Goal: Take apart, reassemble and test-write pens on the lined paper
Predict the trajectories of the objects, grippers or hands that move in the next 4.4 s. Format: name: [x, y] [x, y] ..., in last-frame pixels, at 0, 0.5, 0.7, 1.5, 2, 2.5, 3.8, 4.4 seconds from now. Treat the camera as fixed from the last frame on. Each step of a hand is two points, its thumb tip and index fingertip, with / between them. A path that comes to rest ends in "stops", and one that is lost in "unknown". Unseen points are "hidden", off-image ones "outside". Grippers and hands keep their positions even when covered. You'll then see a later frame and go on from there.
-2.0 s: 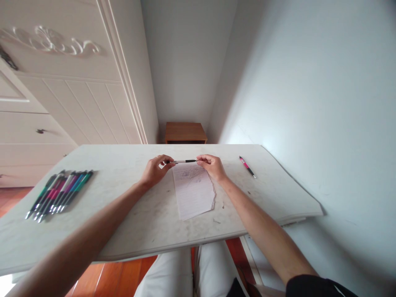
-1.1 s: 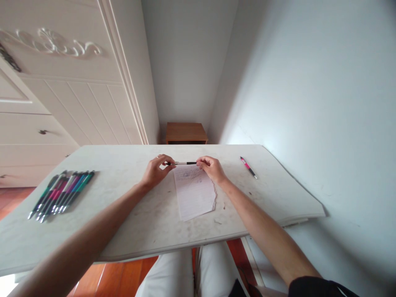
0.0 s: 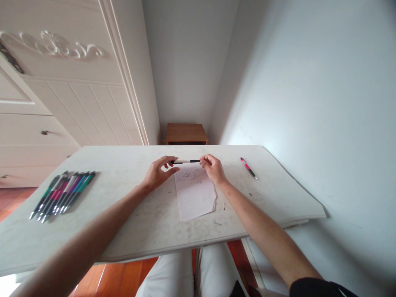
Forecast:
white pen with black grip: [186, 162] [186, 162] [187, 162] [187, 162] [189, 160] [186, 162] [187, 169] [190, 173]
left hand: [180, 167]/[177, 160] [179, 166]/[177, 162] [178, 164]/[176, 160] [176, 162]/[177, 164] [177, 163]/[176, 159] [177, 164]/[177, 165] [177, 163]/[174, 174] [178, 163]/[182, 171]
right hand: [201, 161]/[200, 162] [201, 161]/[200, 162] [202, 160]/[201, 162] [203, 159]/[202, 162] [205, 158]/[204, 161] [202, 161]/[202, 163] [188, 175]/[189, 164] [191, 170]/[189, 161]

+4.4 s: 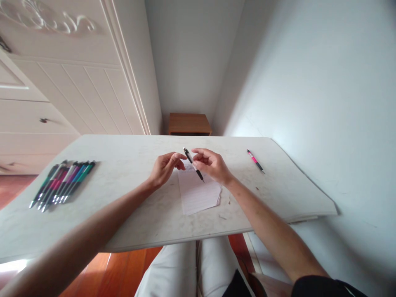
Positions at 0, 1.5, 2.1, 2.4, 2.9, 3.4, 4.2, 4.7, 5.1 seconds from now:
white pen with black grip: [194, 165] [213, 158] [208, 157] [206, 159] [206, 160] [207, 160] [210, 157] [207, 160] [213, 156]
left hand: [181, 154]/[185, 162] [180, 164]/[181, 163] stops
right hand: [195, 162]/[192, 152] [213, 141]/[205, 149] [198, 161]/[201, 164] [198, 164]/[200, 167] [199, 164]/[200, 167] [199, 164]/[199, 167] [203, 161]/[203, 165] [201, 164]/[202, 169] [206, 160]/[207, 165]

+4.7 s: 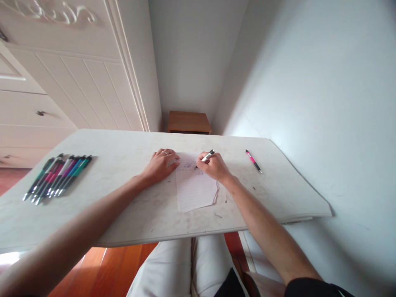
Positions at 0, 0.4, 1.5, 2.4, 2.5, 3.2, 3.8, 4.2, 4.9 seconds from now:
white pen with black grip: [205, 158] [211, 155] [214, 154] [208, 157] [208, 158] [212, 155] [213, 153] [211, 156] [216, 154]
right hand: [199, 162]/[200, 167] [205, 158]/[205, 163] [210, 156]/[210, 161] [201, 160]/[202, 165] [200, 161]/[201, 165] [205, 159]/[205, 162] [206, 158]/[206, 161] [205, 158]/[204, 161] [211, 159]/[209, 163]

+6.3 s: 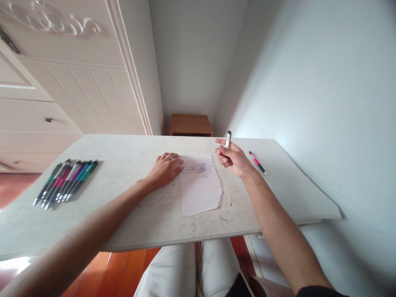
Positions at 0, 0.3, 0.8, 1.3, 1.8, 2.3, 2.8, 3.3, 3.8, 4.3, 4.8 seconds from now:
white pen with black grip: [227, 145] [221, 153] [222, 152] [218, 160] [219, 155] [228, 152] [251, 165] [251, 166] [256, 172] [256, 168] [252, 163]
right hand: [220, 145]/[218, 143] [230, 136]/[224, 159] [228, 136]/[225, 159] [218, 142]/[225, 165] [219, 142]/[210, 156] [226, 153]/[227, 153] [249, 161]/[248, 164] [247, 161]/[244, 163] [251, 161]/[248, 164] [253, 166]/[249, 160] [252, 168]/[244, 160]

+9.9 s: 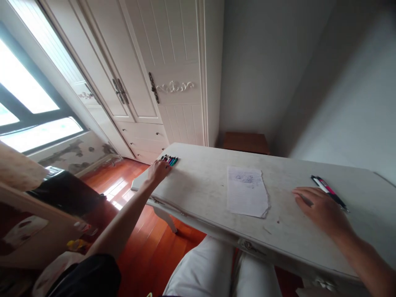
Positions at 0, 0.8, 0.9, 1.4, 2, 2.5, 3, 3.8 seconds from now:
green pen with black grip: [172, 163] [173, 163] [173, 163] [213, 161] [243, 160] [232, 161] [244, 161] [248, 161]
left hand: [172, 165]/[170, 167] [174, 166]/[171, 168] [173, 166]/[171, 168] [211, 162]/[208, 168] [248, 168]/[246, 163] [242, 164]/[240, 163] [241, 162]/[239, 158] [238, 159]/[234, 168]
right hand: [296, 194]/[291, 194] [299, 196]/[295, 195] [300, 196]/[296, 195] [301, 195]/[295, 195] [299, 193]/[290, 191] [252, 162]/[248, 167] [261, 159]/[259, 172] [267, 157]/[266, 172]

